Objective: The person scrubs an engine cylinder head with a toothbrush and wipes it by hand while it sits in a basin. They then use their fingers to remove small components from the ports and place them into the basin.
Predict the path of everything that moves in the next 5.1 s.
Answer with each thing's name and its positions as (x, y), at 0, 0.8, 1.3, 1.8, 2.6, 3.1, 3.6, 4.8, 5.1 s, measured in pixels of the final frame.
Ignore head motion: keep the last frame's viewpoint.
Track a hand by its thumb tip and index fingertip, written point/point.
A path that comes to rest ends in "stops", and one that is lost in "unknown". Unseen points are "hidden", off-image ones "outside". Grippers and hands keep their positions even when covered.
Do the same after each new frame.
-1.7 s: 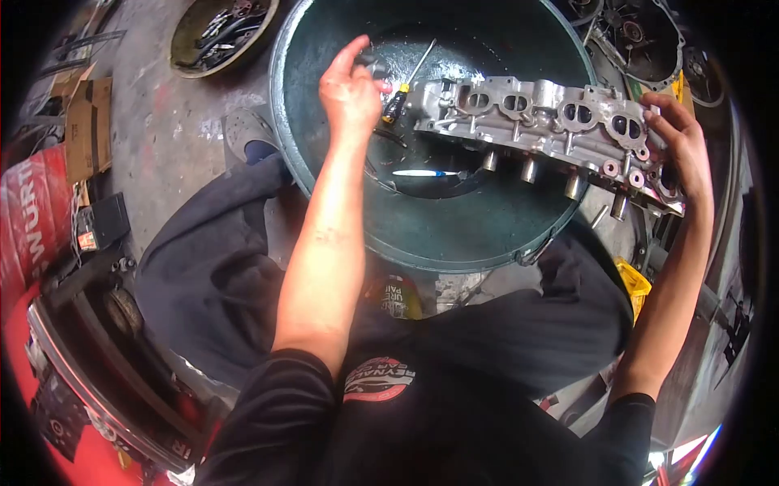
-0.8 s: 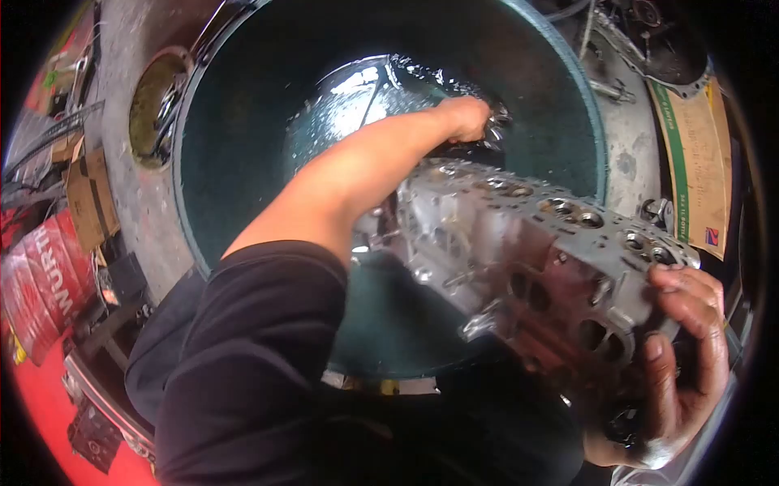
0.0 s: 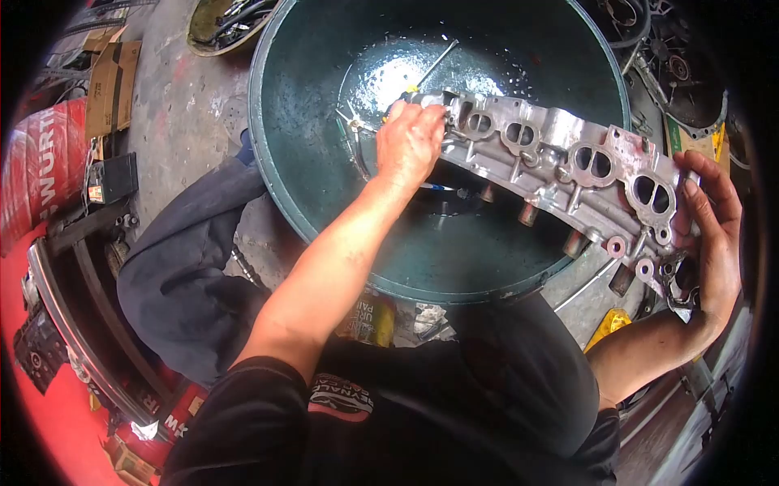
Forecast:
aluminium engine cylinder head: (555, 170) (578, 176) (570, 175) (567, 185) (584, 181) (577, 180) (577, 186) (582, 183) (586, 181)
small dark scrubbing pad: (446, 118) (462, 115) (462, 115) (431, 128) (437, 122) (441, 119) (461, 109) stops
left hand: (435, 125)/(438, 114) (453, 128)/(453, 122) (454, 121)/(444, 116) (428, 134)/(423, 129) (455, 121)/(449, 117) (439, 117)/(433, 123) (458, 113)/(456, 111) stops
right hand: (688, 180)/(687, 158) (695, 196)/(692, 172) (694, 196)/(692, 171) (694, 203)/(692, 181) (696, 200)/(693, 178) (700, 201)/(696, 176) (702, 202)/(690, 181) stops

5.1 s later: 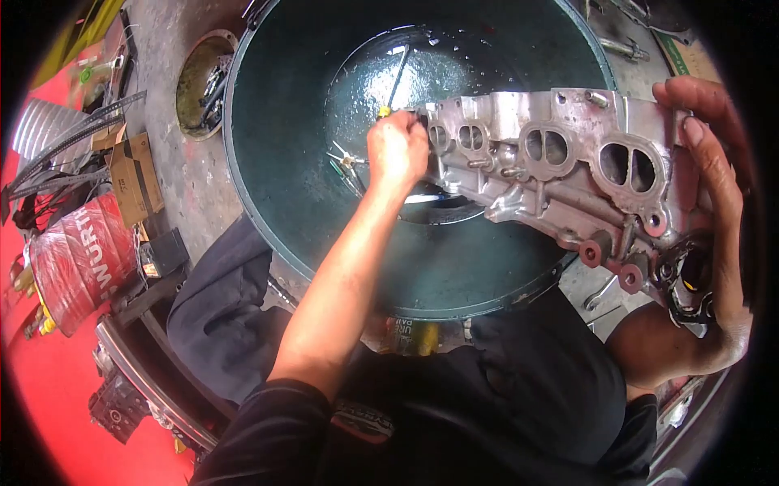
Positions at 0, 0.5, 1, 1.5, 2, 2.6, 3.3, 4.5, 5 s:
aluminium engine cylinder head: (533, 163) (540, 158) (543, 159) (542, 160) (541, 154) (535, 146) (541, 154) (548, 163) (558, 117)
small dark scrubbing pad: (420, 118) (420, 116) (421, 117) (422, 110) (353, 80) (429, 107) (371, 98) (427, 24) (368, 145)
left hand: (416, 120)/(415, 117) (419, 120)/(420, 118) (417, 121)/(416, 116) (415, 115)/(415, 116) (361, 87)/(359, 85) (420, 114)/(423, 107) (368, 103)/(366, 98) (427, 36)/(427, 27) (371, 151)/(372, 143)
right hand: (701, 136)/(678, 104) (713, 110)/(682, 74) (701, 115)/(679, 96) (705, 117)/(671, 82) (694, 98)/(674, 80) (689, 99)/(671, 77) (690, 93)/(673, 76) (687, 74)/(670, 64) unknown

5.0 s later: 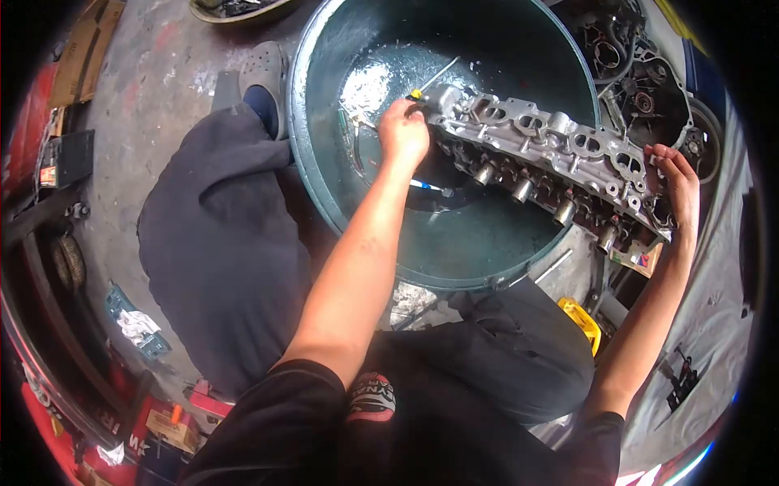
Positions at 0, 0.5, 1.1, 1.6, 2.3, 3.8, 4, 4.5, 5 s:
aluminium engine cylinder head: (543, 158) (544, 155) (530, 137) (543, 156) stops
small dark scrubbing pad: (414, 109) (476, 84) (584, 131) (597, 141) (592, 145) (593, 167) (589, 172) (479, 98) (470, 111)
left hand: (417, 115)/(417, 109) (479, 92)/(476, 79) (579, 137)/(575, 112) (595, 147)/(590, 120) (586, 143)/(575, 143) (578, 168)/(580, 157) (578, 173)/(579, 156) (476, 96)/(472, 90) (459, 120)/(463, 109)
right hand: (661, 156)/(654, 147) (641, 159)/(641, 141) (596, 142)/(604, 116) (616, 161)/(616, 121) (597, 159)/(596, 147) (593, 169)/(602, 153) (592, 182)/(598, 173) (589, 172)/(598, 157) (579, 178)/(590, 155)

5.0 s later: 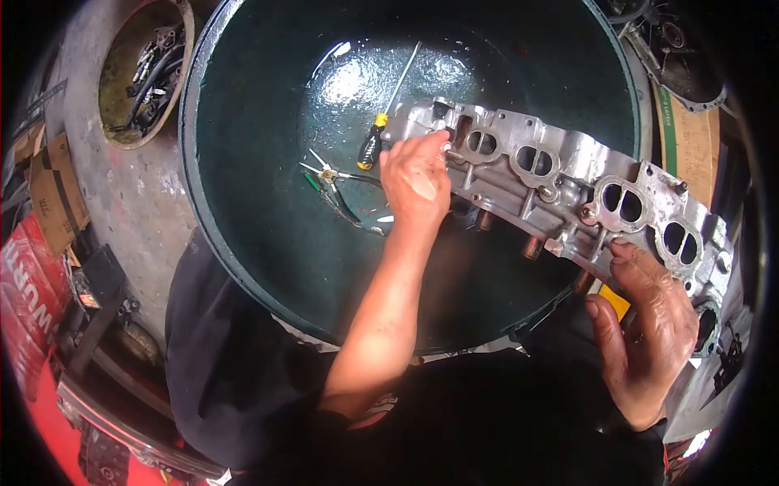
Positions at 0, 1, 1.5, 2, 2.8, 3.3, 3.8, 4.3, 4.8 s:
small dark scrubbing pad: (448, 136) (450, 143) (436, 137) (458, 141) (417, 181) (393, 206) (433, 166) (470, 168) (466, 169)
left hand: (438, 156)/(438, 137) (432, 161)/(450, 149) (412, 159)/(434, 143) (437, 153)/(440, 146) (501, 98)/(499, 96) (385, 190)/(386, 186) (422, 163)/(433, 154) (452, 172)/(457, 167) (447, 170)/(452, 166)
right hand: (593, 301)/(617, 270) (590, 327)/(611, 283) (594, 329)/(608, 289) (593, 339)/(612, 302) (612, 318)/(611, 300) (602, 336)/(604, 323) (601, 324)/(604, 306) stops

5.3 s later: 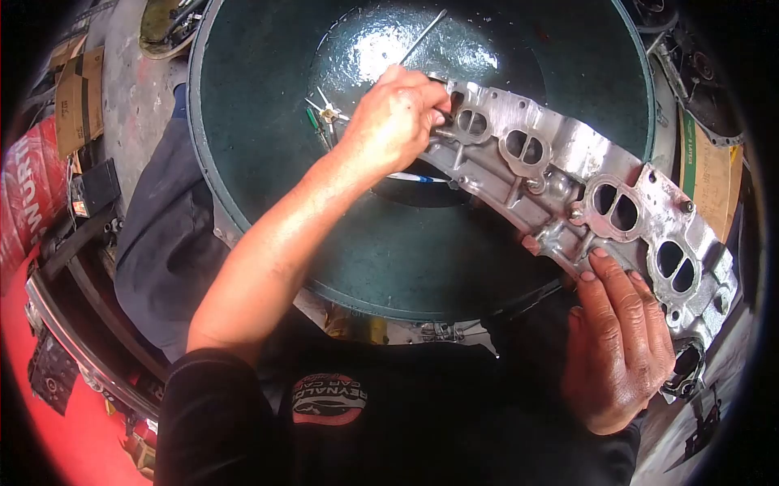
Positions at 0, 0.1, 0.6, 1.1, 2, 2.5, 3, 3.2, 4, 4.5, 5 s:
small dark scrubbing pad: (447, 114) (451, 120) (463, 37) (448, 105) (433, 93) (420, 90) (437, 79) (388, 61) (399, 50) (457, 125) (470, 123)
left hand: (434, 115)/(442, 103) (441, 120)/(448, 111) (454, 41)/(453, 40) (445, 108)/(441, 108) (428, 96)/(431, 90) (411, 92)/(412, 87) (423, 66)/(418, 68) (381, 57)/(373, 57) (390, 57)/(392, 52) (449, 131)/(452, 128) (457, 123)/(465, 121)
right hand: (585, 301)/(592, 276) (587, 301)/(594, 277) (588, 303)/(594, 266) (591, 310)/(594, 275) (590, 293)/(600, 260) (594, 299)/(600, 267) (591, 300)/(601, 267) (593, 302)/(603, 269) (598, 293)/(604, 267) (576, 294)/(589, 274) (579, 288)/(588, 279)

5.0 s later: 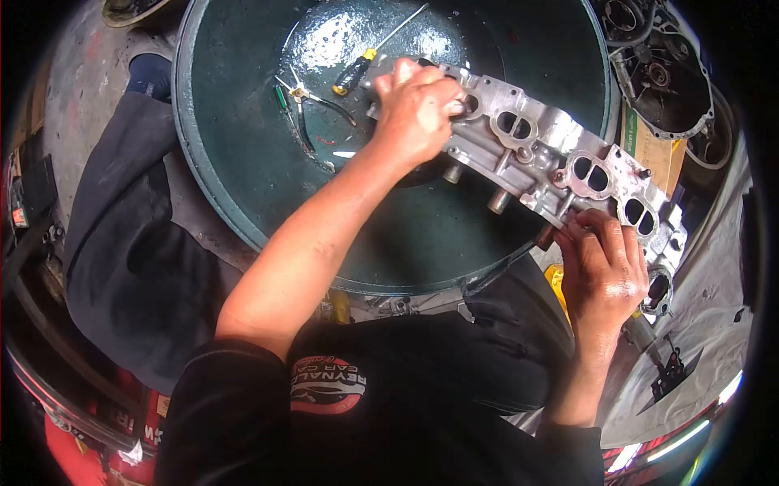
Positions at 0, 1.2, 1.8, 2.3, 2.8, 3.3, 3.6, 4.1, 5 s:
small dark scrubbing pad: (464, 106) (466, 106) (453, 114) (449, 109) (456, 114) (471, 123) (478, 120) (471, 115) (444, 116)
left hand: (451, 105)/(460, 104) (455, 109)/(458, 110) (460, 119)/(449, 117) (460, 108)/(450, 116) (456, 115)/(449, 117) (463, 129)/(476, 123) (466, 122)/(479, 116) (452, 136)/(481, 122) (433, 123)/(449, 114)
right hand: (570, 240)/(579, 231) (572, 240)/(583, 236) (578, 247)/(586, 241) (585, 251)/(588, 240) (584, 250)/(588, 245) (579, 272)/(588, 254) (580, 268)/(587, 255) (581, 259)/(588, 249) (583, 248)/(592, 247)

